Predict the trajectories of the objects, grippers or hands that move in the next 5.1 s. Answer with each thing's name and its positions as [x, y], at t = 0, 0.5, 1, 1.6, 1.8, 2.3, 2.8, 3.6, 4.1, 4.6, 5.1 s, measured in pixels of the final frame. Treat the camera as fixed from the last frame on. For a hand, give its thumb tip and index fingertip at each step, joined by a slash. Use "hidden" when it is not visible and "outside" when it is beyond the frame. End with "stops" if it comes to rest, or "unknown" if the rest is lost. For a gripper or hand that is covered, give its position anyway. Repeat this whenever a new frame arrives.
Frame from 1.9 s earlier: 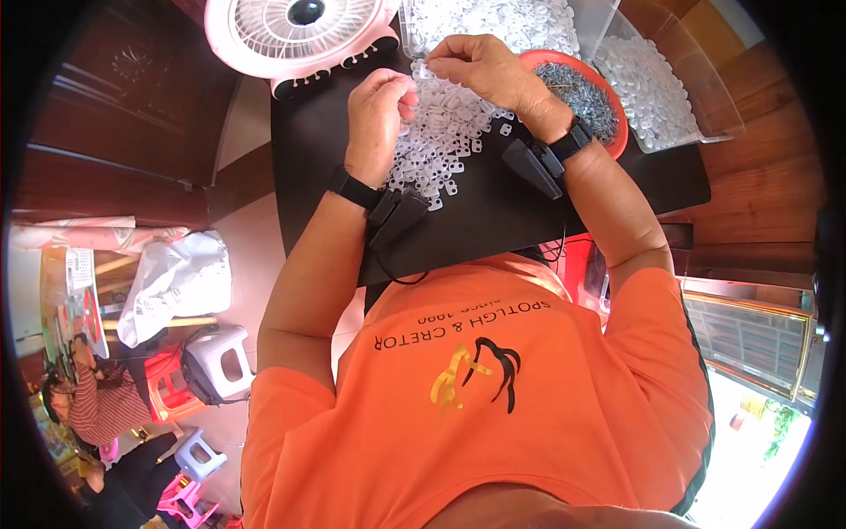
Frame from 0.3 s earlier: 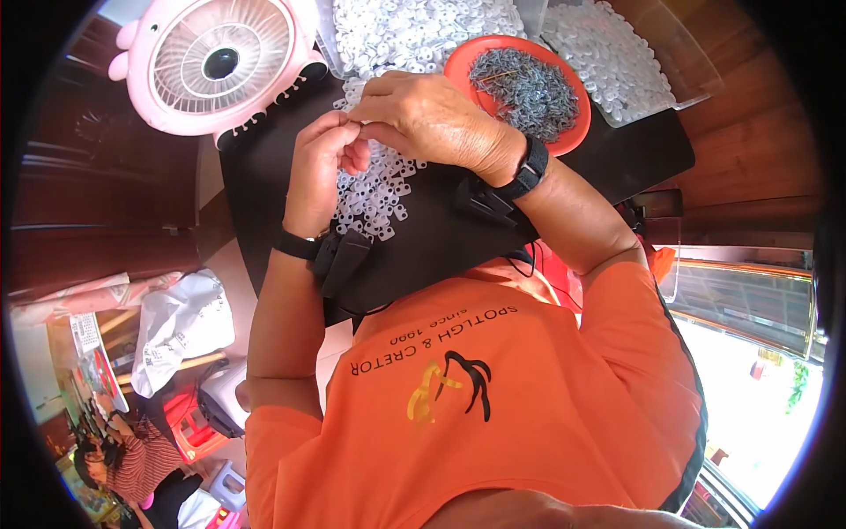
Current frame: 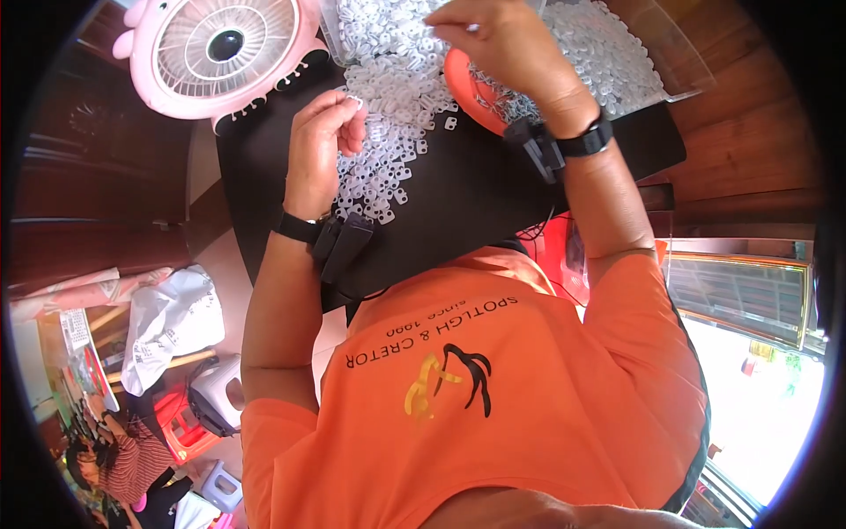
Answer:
white plastic piece with holes: [356, 101] [360, 102] [361, 102] [363, 102] [365, 99] [373, 100] [375, 103] [381, 114] stops
left hand: [353, 102]/[361, 121] [351, 100]/[359, 117] [352, 100]/[361, 117] [355, 100]/[363, 117] [357, 100]/[365, 117] [366, 101]/[377, 118] [374, 106]/[381, 122] [379, 117]/[380, 137] [377, 113]/[383, 131] [380, 119]/[380, 137] [372, 111]/[377, 132]
right hand: [439, 38]/[436, 27] [482, 88]/[483, 86] [496, 62]/[498, 61] [493, 79]/[496, 81] [493, 81]/[495, 81] [472, 51]/[468, 45] [385, 82]/[384, 92] [386, 106]/[388, 108] [384, 98]/[385, 107] [384, 108]/[396, 113] [386, 103]/[382, 112]

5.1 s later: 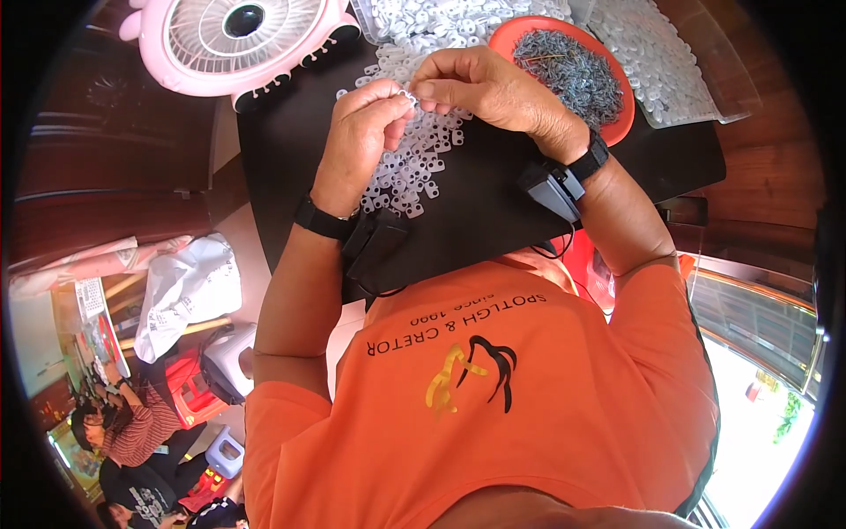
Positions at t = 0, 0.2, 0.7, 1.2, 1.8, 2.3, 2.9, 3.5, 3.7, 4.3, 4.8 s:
white plastic piece with holes: [408, 99] [411, 101] [415, 104] [398, 90] [389, 85] [387, 85] [385, 84] [385, 81] [386, 82] [389, 84] [401, 89]
left hand: [405, 96]/[410, 118] [409, 99]/[411, 122] [414, 102]/[415, 125] [398, 92]/[401, 111] [389, 87]/[395, 107] unknown
right hand: [421, 87]/[416, 96] [423, 93]/[418, 98] [423, 94]/[432, 100] [445, 65]/[441, 57] [426, 126]/[423, 114] [423, 113]/[423, 107] [423, 119]/[419, 113] [419, 118]/[420, 113] [418, 118]/[419, 113] [427, 94]/[413, 84] [416, 87]/[401, 81]

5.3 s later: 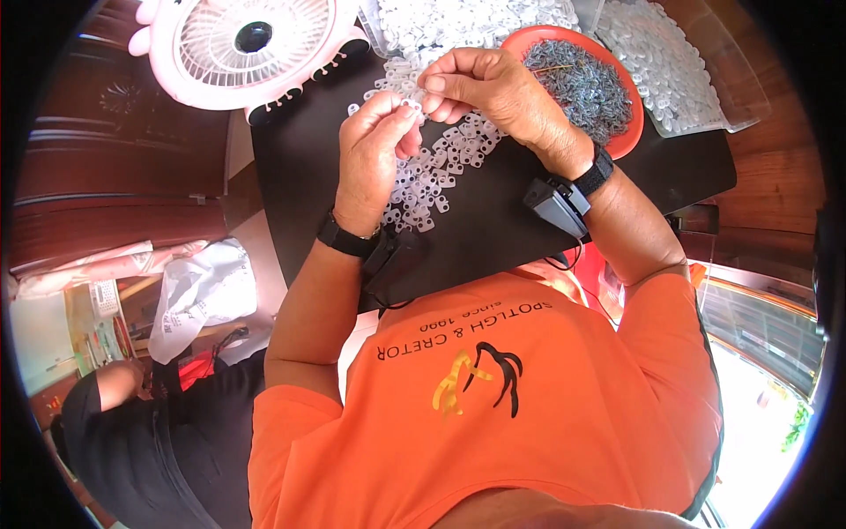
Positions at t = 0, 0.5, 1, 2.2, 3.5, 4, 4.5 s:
right hand: [432, 80]/[422, 87] [421, 98]/[419, 106] [421, 101]/[422, 113] [423, 107]/[425, 114] [425, 101]/[424, 106] [424, 97]/[424, 102] [434, 97]/[422, 89]

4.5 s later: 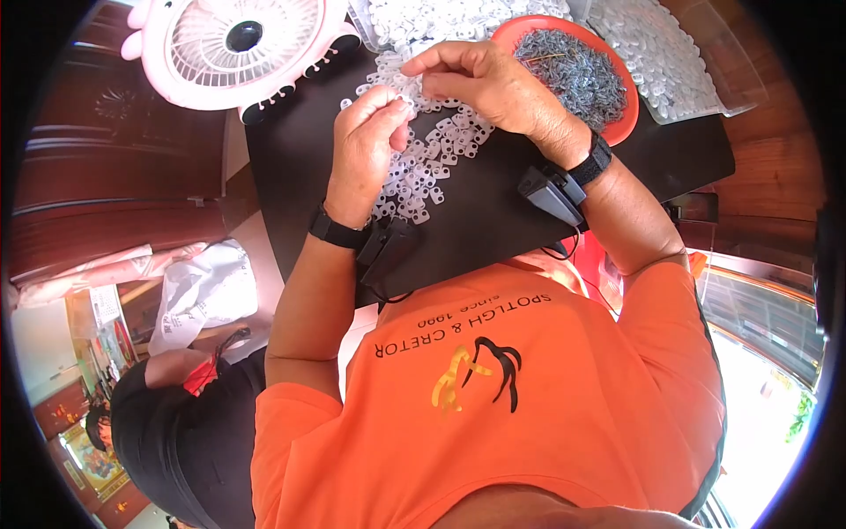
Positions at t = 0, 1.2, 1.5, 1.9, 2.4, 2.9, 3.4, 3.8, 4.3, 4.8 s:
white plastic piece with holes: [406, 101] [412, 101] [414, 102] [413, 100] [413, 105] [411, 104] [408, 100] [380, 90] [370, 86] [373, 84]
right hand: [426, 89]/[414, 82] [411, 83]/[414, 97] [411, 85]/[411, 98] [410, 84]/[416, 99] [411, 87]/[414, 103] [408, 88]/[412, 103] [419, 86]/[410, 94] [424, 80]/[418, 81] [421, 108]/[416, 100] [527, 31]/[530, 29]

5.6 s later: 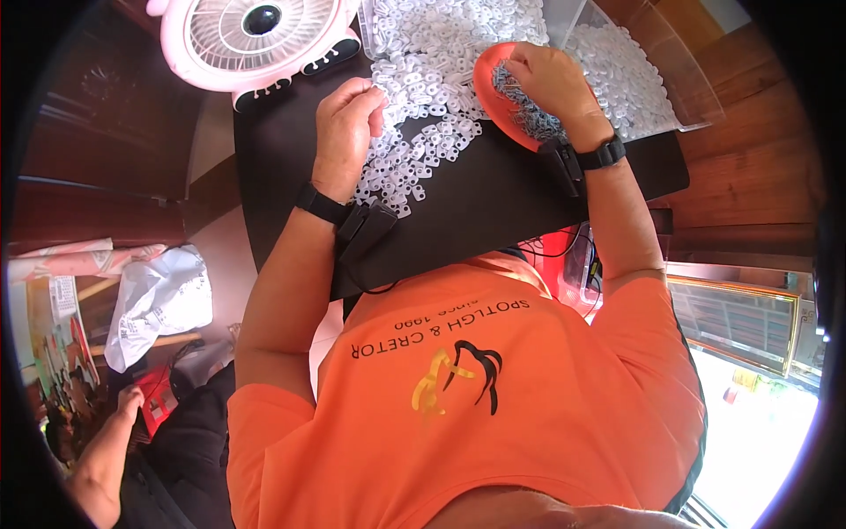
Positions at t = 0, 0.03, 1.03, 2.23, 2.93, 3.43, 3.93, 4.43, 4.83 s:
white plastic piece with holes: [379, 89] [379, 89] [387, 95] [388, 92] [395, 93] [402, 99] [405, 102] [404, 106] [398, 105]
left hand: [379, 90]/[385, 107] [380, 90]/[385, 107] [386, 95]/[393, 107] [387, 93]/[393, 106] [390, 92]/[401, 108] [401, 99]/[406, 116] stops
right hand: [512, 60]/[521, 59] [513, 60]/[520, 60] [511, 63]/[507, 54] [506, 90]/[506, 90] [417, 73]/[409, 79] [413, 80]/[410, 95] [410, 88]/[409, 99] [407, 97]/[405, 107] [408, 87]/[402, 93]

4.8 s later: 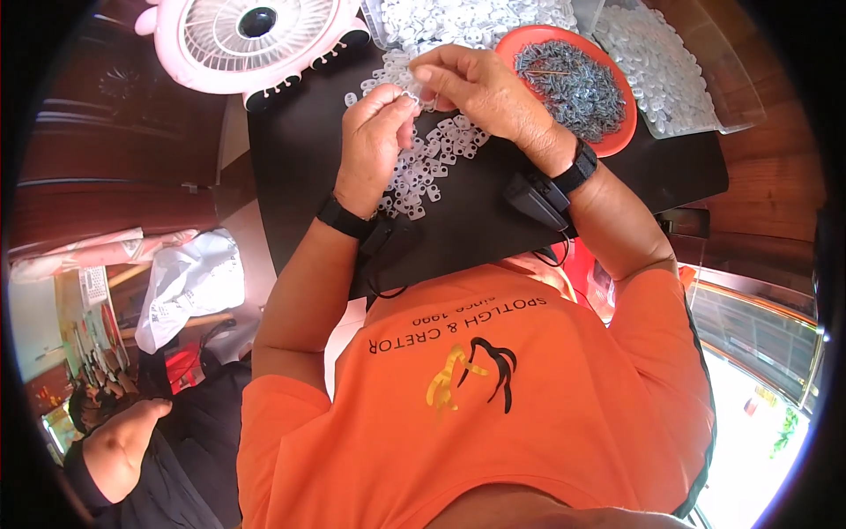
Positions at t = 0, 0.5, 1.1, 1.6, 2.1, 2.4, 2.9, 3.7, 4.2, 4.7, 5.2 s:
white plastic piece with holes: [410, 98] [379, 78] [370, 77] [367, 77] [347, 79] [364, 80] [372, 81] [373, 84] [393, 89] [396, 90] [400, 95]
small metal pin: hidden [377, 72] [372, 69] [369, 70] [344, 71] [362, 73] [369, 74] hidden hidden hidden hidden
left hand: [410, 97]/[415, 115] [377, 82]/[389, 96] [367, 79]/[382, 90] [365, 79]/[378, 88] [346, 81]/[358, 82] [362, 84]/[372, 82] [368, 85]/[377, 83] [365, 87]/[381, 91] [383, 89]/[404, 99] [389, 94]/[402, 103] [397, 98]/[405, 110]
right hand: [420, 79]/[416, 84] [432, 91]/[429, 82] [438, 142]/[429, 128] [419, 142]/[411, 134] [424, 121]/[415, 108] [405, 139]/[394, 125] [400, 128]/[394, 116] [419, 85]/[404, 77] [418, 82]/[402, 71] [421, 70]/[407, 66] [420, 74]/[408, 71]

